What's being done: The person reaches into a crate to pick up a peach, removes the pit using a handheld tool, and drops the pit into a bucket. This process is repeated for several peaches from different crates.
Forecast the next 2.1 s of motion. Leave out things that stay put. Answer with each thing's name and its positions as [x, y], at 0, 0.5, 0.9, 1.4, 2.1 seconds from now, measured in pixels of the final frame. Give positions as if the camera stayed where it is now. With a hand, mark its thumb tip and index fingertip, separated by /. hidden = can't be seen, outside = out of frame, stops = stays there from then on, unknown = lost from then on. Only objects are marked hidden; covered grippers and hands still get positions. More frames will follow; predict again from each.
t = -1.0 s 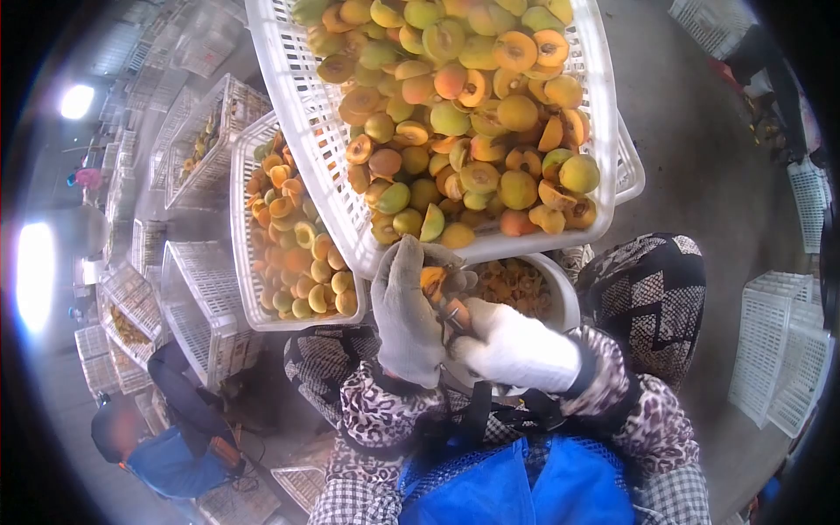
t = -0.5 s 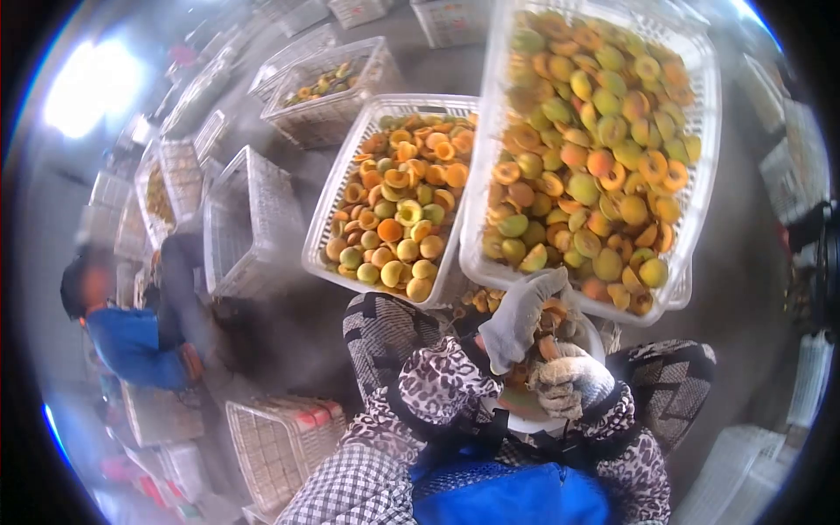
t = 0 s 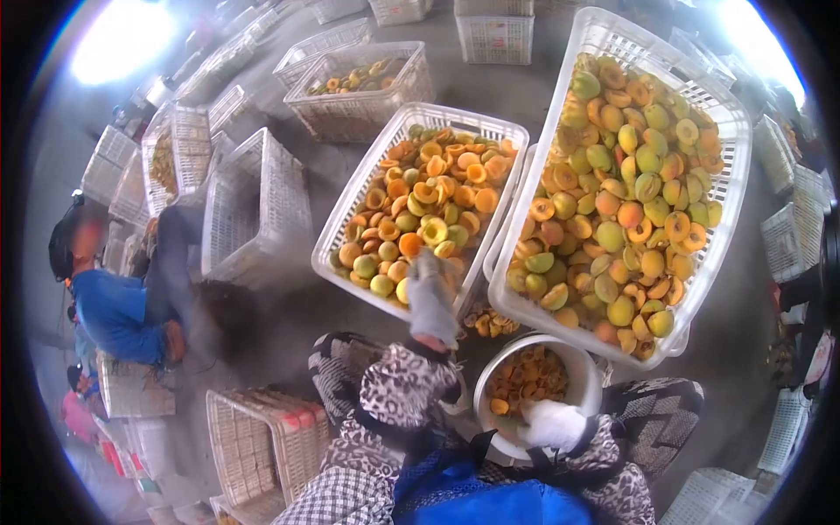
handheld metal pitting tool: [517, 415] [522, 400] [525, 389] [528, 370] hidden
peach pit with orange flesh: [500, 406] [505, 393] [508, 381] [512, 365] [510, 366]
left hand: [431, 249]/[440, 257] [467, 254]/[462, 235] [454, 183]/[453, 166] [440, 141]/[436, 132] [469, 157]/[455, 139]
right hand: [515, 429]/[517, 417] [530, 419]/[535, 413] [526, 409]/[519, 399] [514, 380]/[529, 367] [517, 368]/[529, 366]

